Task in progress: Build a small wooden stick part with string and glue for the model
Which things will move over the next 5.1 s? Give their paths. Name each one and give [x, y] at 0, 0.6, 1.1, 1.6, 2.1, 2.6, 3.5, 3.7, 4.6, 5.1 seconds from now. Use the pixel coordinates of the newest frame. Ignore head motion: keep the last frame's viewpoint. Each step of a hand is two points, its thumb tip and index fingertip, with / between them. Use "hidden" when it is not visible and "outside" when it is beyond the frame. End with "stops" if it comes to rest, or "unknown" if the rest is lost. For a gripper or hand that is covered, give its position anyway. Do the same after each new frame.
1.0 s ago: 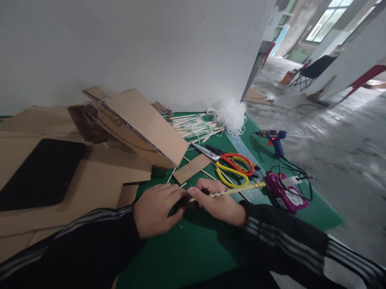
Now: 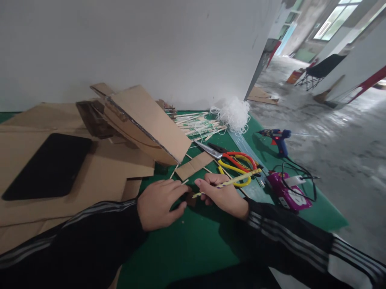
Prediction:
yellow patterned pencil: [226, 184] [226, 186] [224, 185] [225, 185] [227, 186] [227, 185] [229, 182] [237, 177] [226, 184] [226, 184]
right hand: [195, 181]/[205, 194] [195, 184]/[204, 197] [195, 185]/[204, 197] [194, 184]/[204, 197] [196, 182]/[205, 195] [197, 182]/[206, 195] [202, 174]/[203, 190] [209, 168]/[205, 186] [194, 181]/[203, 193] [193, 182]/[203, 194]

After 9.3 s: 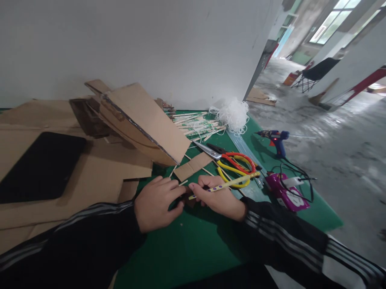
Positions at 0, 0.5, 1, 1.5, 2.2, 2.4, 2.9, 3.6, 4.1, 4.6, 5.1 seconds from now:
yellow patterned pencil: [224, 186] [223, 185] [223, 184] [224, 183] [233, 184] [231, 183] [227, 186] [236, 178] [231, 181] stops
left hand: [182, 200]/[188, 195] [182, 200]/[187, 196] [181, 201]/[186, 196] [182, 201]/[186, 197] [184, 202]/[186, 196] [184, 202]/[186, 196] [185, 202]/[185, 196] [190, 206]/[180, 199] [189, 204]/[186, 192] [189, 203]/[185, 193] [189, 208]/[190, 205]
right hand: [190, 185]/[202, 196] [190, 185]/[202, 196] [191, 186]/[203, 197] [192, 185]/[204, 197] [200, 175]/[199, 196] [197, 178]/[205, 194] [191, 184]/[203, 196] [202, 169]/[206, 185] [197, 176]/[205, 191] stops

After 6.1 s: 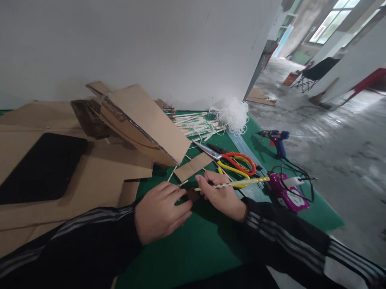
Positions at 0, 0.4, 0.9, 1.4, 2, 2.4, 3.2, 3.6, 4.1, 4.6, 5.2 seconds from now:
right hand: [198, 178]/[206, 192] [196, 179]/[206, 192] [196, 178]/[206, 191] [196, 178]/[205, 192] [192, 185]/[203, 196] [191, 183]/[202, 196] [194, 181]/[204, 194] stops

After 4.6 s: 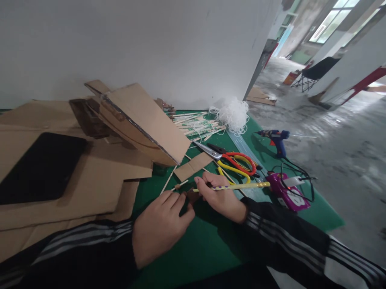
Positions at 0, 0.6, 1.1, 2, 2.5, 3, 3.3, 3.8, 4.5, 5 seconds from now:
yellow patterned pencil: [231, 187] [230, 187] [232, 186] [234, 198] [232, 196] [236, 186] [233, 183] [231, 186] stops
left hand: [186, 215]/[190, 208] [187, 216]/[189, 209] [187, 216]/[189, 209] [186, 216]/[189, 211] [187, 217]/[188, 211] [185, 217]/[185, 215] [186, 217]/[187, 211] [186, 216]/[188, 210] [186, 215]/[187, 213] [186, 216]/[188, 214]
right hand: [196, 179]/[204, 193] [195, 179]/[205, 193] [196, 179]/[206, 192] [196, 181]/[194, 187] [195, 183]/[193, 187] [196, 180]/[199, 195] [194, 180]/[205, 193] [192, 183]/[204, 196] stops

